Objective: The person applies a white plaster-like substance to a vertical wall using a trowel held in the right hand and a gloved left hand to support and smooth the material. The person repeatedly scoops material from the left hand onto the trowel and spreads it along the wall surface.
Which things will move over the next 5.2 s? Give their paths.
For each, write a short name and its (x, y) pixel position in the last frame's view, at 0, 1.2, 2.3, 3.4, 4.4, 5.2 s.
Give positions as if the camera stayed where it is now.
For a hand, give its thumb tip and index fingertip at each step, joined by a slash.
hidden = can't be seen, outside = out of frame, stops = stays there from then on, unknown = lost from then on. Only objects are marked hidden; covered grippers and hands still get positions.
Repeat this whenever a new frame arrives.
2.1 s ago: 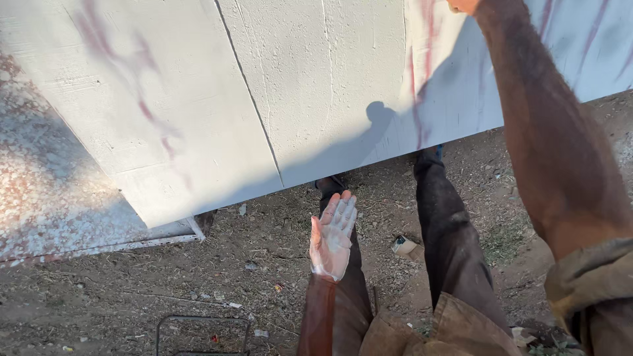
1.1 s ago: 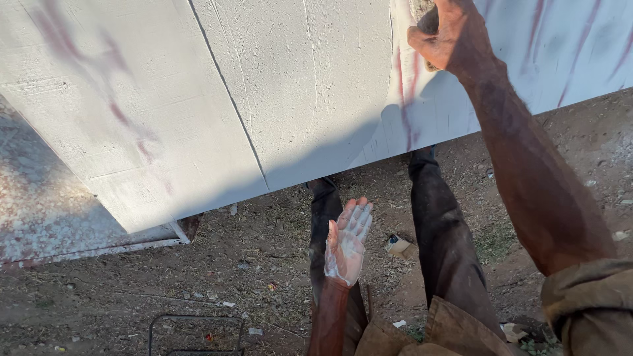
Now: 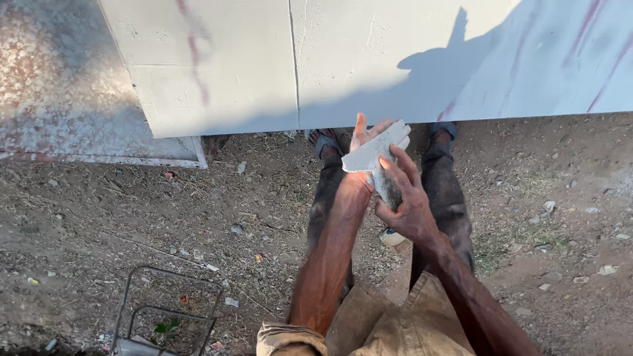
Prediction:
plaster-coated T-shaped scraper: (380, 162) outside hidden (472, 159) (544, 29) (515, 45)
left hand: (350, 116)/(388, 119) (275, 172)/(315, 157) (280, 188)/(317, 174) (339, 115)/(388, 107) (358, 87)/(399, 76) (375, 171)/(403, 168)
right hand: (380, 202)/(384, 159) outside unknown

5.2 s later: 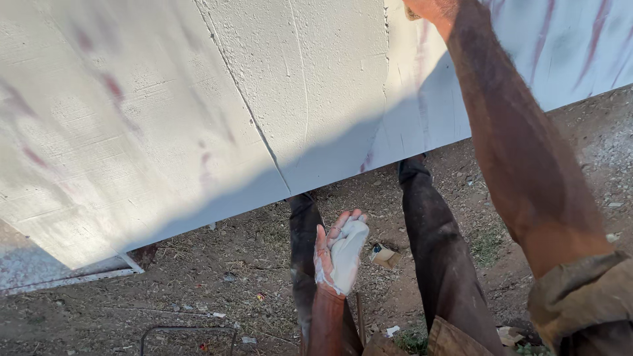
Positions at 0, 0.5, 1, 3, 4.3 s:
plaster-coated T-shaped scraper: (416, 81) (413, 82) (353, 180) hidden (364, 227)
left hand: (317, 227)/(347, 213) (304, 229)/(336, 213) (257, 229)/(291, 209) (353, 209)/(374, 194) (258, 199)/(307, 160)

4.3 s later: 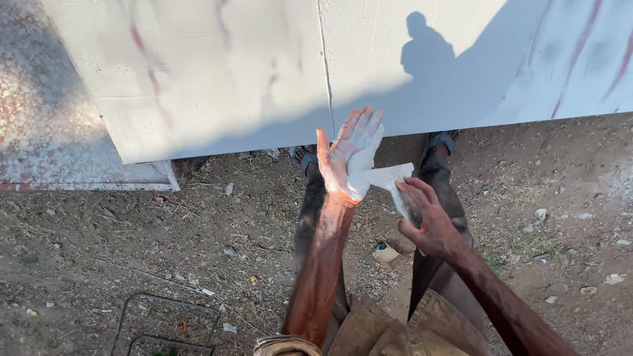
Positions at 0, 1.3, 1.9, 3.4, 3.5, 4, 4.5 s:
plaster-coated T-shaped scraper: (396, 186) hidden hidden (381, 135) (412, 111) (413, 143) (372, 75)
left hand: (311, 130)/(359, 108) (283, 201)/(318, 190) (285, 201)/(321, 192) (223, 137)/(265, 89) (241, 136)/(280, 95) (295, 114)/(347, 93) (271, 130)/(307, 120)
right hand: (403, 226)/(400, 186) outside unknown

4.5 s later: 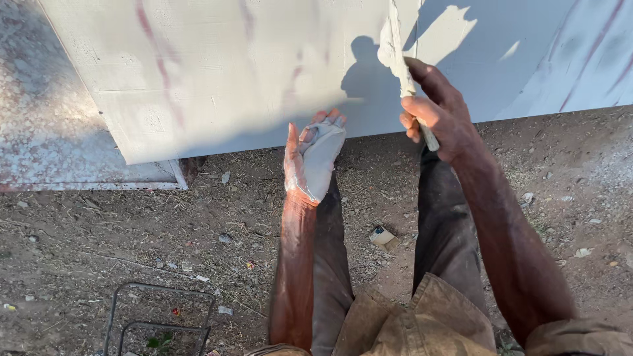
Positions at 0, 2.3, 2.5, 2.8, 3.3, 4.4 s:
plaster-coated T-shaped scraper: (404, 71) hidden (369, 25) (367, 165) (526, 171) (578, 145)
left hand: (289, 125)/(324, 113) (300, 199)/(330, 184) (294, 205)/(324, 188) (283, 206)/(310, 188) (369, 143)/(425, 126) (449, 103)/(519, 88)

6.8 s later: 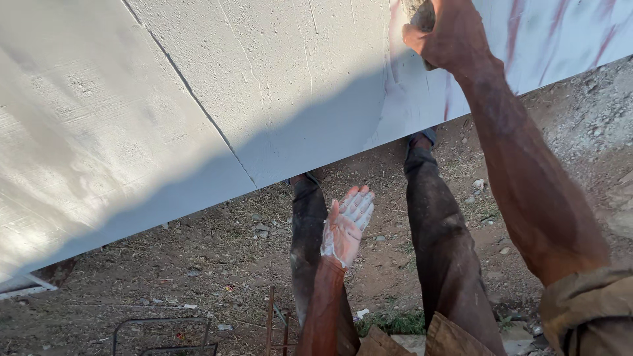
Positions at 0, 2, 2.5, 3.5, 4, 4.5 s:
plaster-coated T-shaped scraper: hidden hidden hidden (284, 214) (367, 235) (396, 171)
left hand: (333, 202)/(356, 189) (244, 246)/(271, 221) (253, 247)/(279, 223) (246, 254)/(267, 230) (276, 188)/(310, 166) (234, 196)/(294, 146)

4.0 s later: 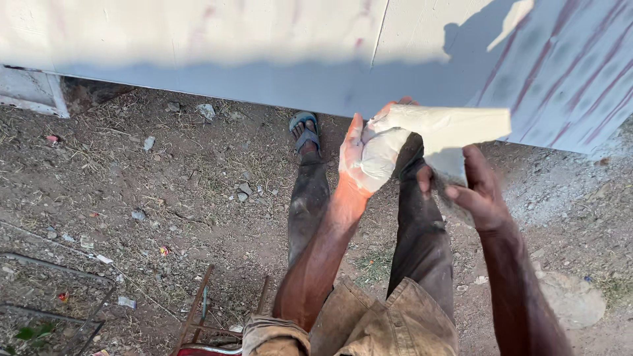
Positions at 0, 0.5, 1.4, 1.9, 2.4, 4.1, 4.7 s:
plaster-coated T-shaped scraper: (450, 143) (446, 136) hidden hidden (506, 58) (553, 18) hidden
left hand: (354, 109)/(395, 99) (351, 81)/(410, 66) (376, 160)/(391, 158) (384, 183)/(395, 183) (390, 177)/(398, 176) (376, 135)/(394, 131) (346, 168)/(372, 154)
right hand: (443, 187)/(432, 141) (452, 172)/(449, 131) unknown

